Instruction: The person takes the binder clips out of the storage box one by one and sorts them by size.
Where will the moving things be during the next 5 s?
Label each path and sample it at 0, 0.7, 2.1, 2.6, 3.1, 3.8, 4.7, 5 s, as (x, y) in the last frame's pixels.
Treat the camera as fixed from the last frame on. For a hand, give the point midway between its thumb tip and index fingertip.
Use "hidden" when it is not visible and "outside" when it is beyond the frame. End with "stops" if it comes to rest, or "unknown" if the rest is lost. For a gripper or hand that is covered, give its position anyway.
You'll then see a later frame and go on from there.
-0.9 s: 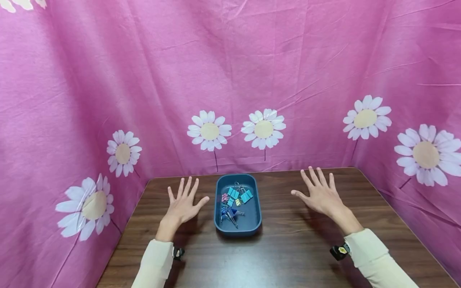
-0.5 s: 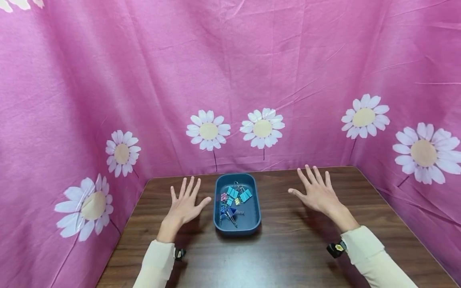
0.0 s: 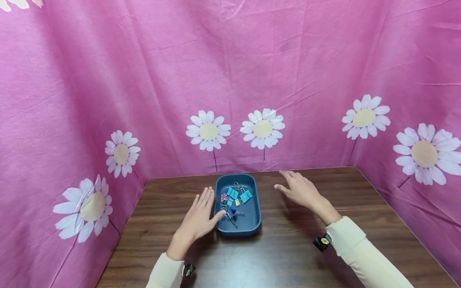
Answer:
large turquoise binder clip: (246, 196) (246, 196) (245, 200) (244, 198) (244, 191) (250, 185) (265, 180) (267, 179)
left hand: (222, 202) (228, 212) (228, 212) unknown
right hand: (283, 179) (252, 180) (251, 197) (250, 195) (249, 190) (256, 183) (272, 178) (275, 177)

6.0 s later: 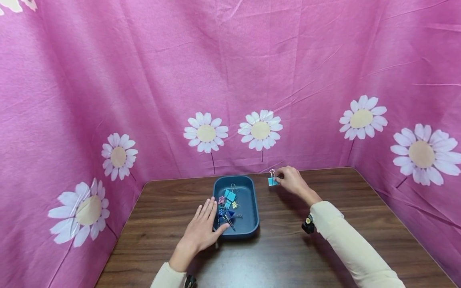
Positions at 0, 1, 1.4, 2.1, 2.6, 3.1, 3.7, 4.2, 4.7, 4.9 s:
right hand: (280, 179) (279, 184) (279, 184) (279, 181) (279, 176) (270, 171) (250, 171) (237, 172) (233, 176) (231, 179)

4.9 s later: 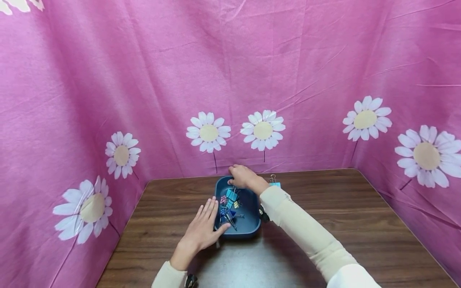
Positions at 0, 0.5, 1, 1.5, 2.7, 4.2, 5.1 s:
large turquoise binder clip: (231, 195) (229, 193) (231, 196) (233, 198) (234, 196) (252, 185) (266, 182)
right hand: (233, 179) (232, 193) (235, 200) (236, 200) (239, 191) (259, 182) (275, 178)

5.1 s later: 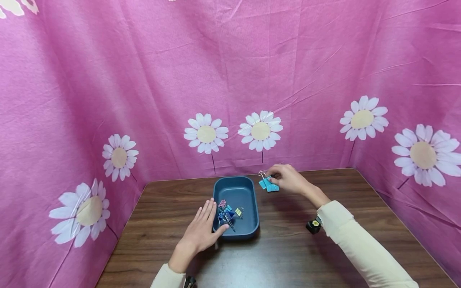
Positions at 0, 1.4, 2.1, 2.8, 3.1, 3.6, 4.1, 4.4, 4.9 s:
large turquoise binder clip: (264, 183) (285, 180) (290, 180) (290, 185) stops
right hand: (273, 179) (294, 178) (300, 177) (299, 183) (300, 183) (299, 183) (301, 178) (298, 176) (287, 176)

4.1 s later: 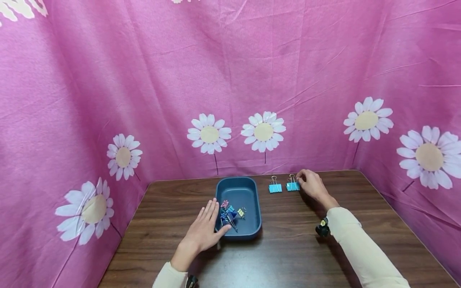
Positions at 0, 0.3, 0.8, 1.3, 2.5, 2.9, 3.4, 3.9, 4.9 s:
large dark blue binder clip: (233, 215) (233, 215) (233, 215) (233, 215) (233, 215) (233, 217) (234, 217) (236, 212) (240, 199)
right hand: (304, 179) (301, 177) (290, 177) (274, 180) (235, 207) (232, 214) (235, 218) (239, 211) (242, 198)

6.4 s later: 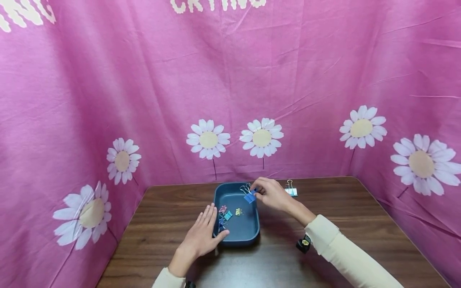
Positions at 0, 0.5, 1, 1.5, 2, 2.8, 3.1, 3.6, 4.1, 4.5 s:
large dark blue binder clip: (250, 197) (255, 194) (260, 190) (267, 187) (274, 183) (286, 181) (290, 180) (296, 180) (301, 180) (305, 182)
right hand: (257, 194) (263, 191) (268, 187) (276, 183) (284, 181) (298, 178) (302, 178) (308, 177) (313, 177) (317, 179)

